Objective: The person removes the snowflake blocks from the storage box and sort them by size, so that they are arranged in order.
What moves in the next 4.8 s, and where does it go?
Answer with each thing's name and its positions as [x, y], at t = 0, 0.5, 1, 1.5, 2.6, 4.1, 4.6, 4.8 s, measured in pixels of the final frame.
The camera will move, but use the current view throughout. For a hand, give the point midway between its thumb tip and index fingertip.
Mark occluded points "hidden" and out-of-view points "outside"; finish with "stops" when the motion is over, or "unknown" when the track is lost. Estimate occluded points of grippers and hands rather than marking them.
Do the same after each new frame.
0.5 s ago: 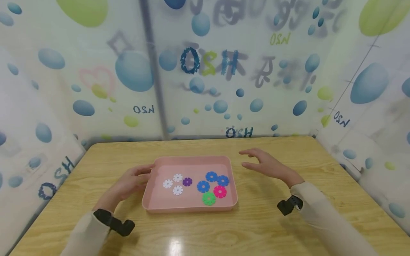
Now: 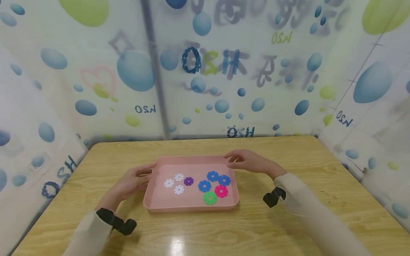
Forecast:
blue snowflake block: [204, 186] [204, 186] [204, 186] [204, 185] [204, 185] [244, 175] [245, 183] [244, 183]
right hand: [221, 162] [202, 168] [196, 178] [197, 184] [199, 185] [240, 174] [240, 181] [241, 182]

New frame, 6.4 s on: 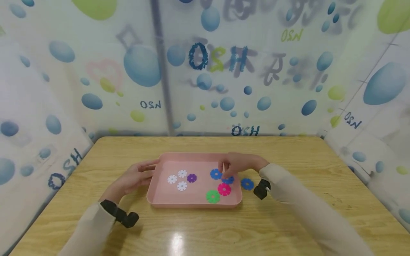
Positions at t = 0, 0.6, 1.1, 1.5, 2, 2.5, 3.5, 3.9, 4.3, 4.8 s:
green snowflake block: [213, 196] [213, 196] [213, 196] [213, 196] [213, 195] [213, 196] [221, 184] [236, 176] [251, 177] [260, 182]
right hand: [218, 175] [208, 192] [209, 195] [208, 195] [209, 195] [209, 195] [219, 181] [235, 174] [251, 176] [260, 181]

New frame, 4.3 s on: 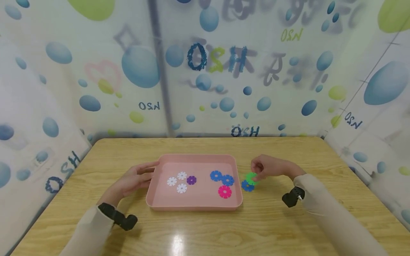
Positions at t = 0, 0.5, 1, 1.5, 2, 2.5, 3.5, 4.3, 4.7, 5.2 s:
green snowflake block: [252, 178] [261, 183] stops
right hand: [251, 178] [260, 182] [260, 184] [259, 185] [255, 176] [234, 170] [211, 172] stops

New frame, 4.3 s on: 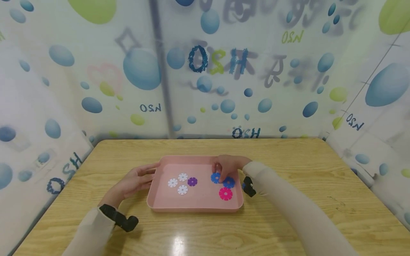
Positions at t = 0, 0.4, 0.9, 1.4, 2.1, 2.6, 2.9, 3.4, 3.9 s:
blue snowflake block: [217, 178] [217, 177] [218, 178] [224, 172] [256, 174] [274, 182] [276, 186] stops
right hand: [212, 177] [212, 176] [213, 176] [221, 171] [253, 172] [271, 180] [273, 183] stops

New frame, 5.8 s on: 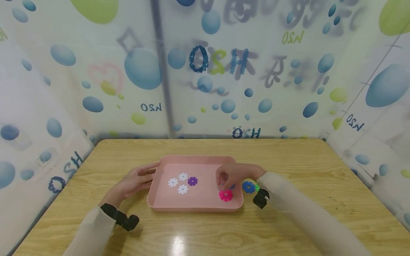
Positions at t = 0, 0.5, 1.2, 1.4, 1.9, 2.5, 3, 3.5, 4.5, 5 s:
pink snowflake block: [226, 195] [225, 195] [225, 195] [225, 194] [225, 195] [225, 194] [226, 193] [235, 179] [285, 182] [291, 188]
right hand: [217, 188] [217, 194] [220, 196] [220, 196] [220, 195] [220, 194] [221, 193] [231, 179] [281, 179] [284, 185]

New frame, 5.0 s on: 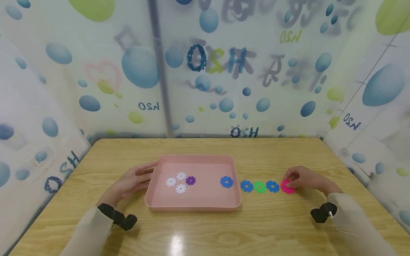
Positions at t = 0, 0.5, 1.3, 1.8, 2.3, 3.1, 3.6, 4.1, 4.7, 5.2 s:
blue snowflake block: [227, 182] [227, 182] [227, 182] [227, 182] [227, 182] [227, 182] [226, 182] [226, 178] [240, 166] [276, 172]
right hand: [281, 184] [280, 184] [258, 174] [227, 175] [214, 179] [219, 182] [219, 183] [220, 178] [234, 166] [271, 171]

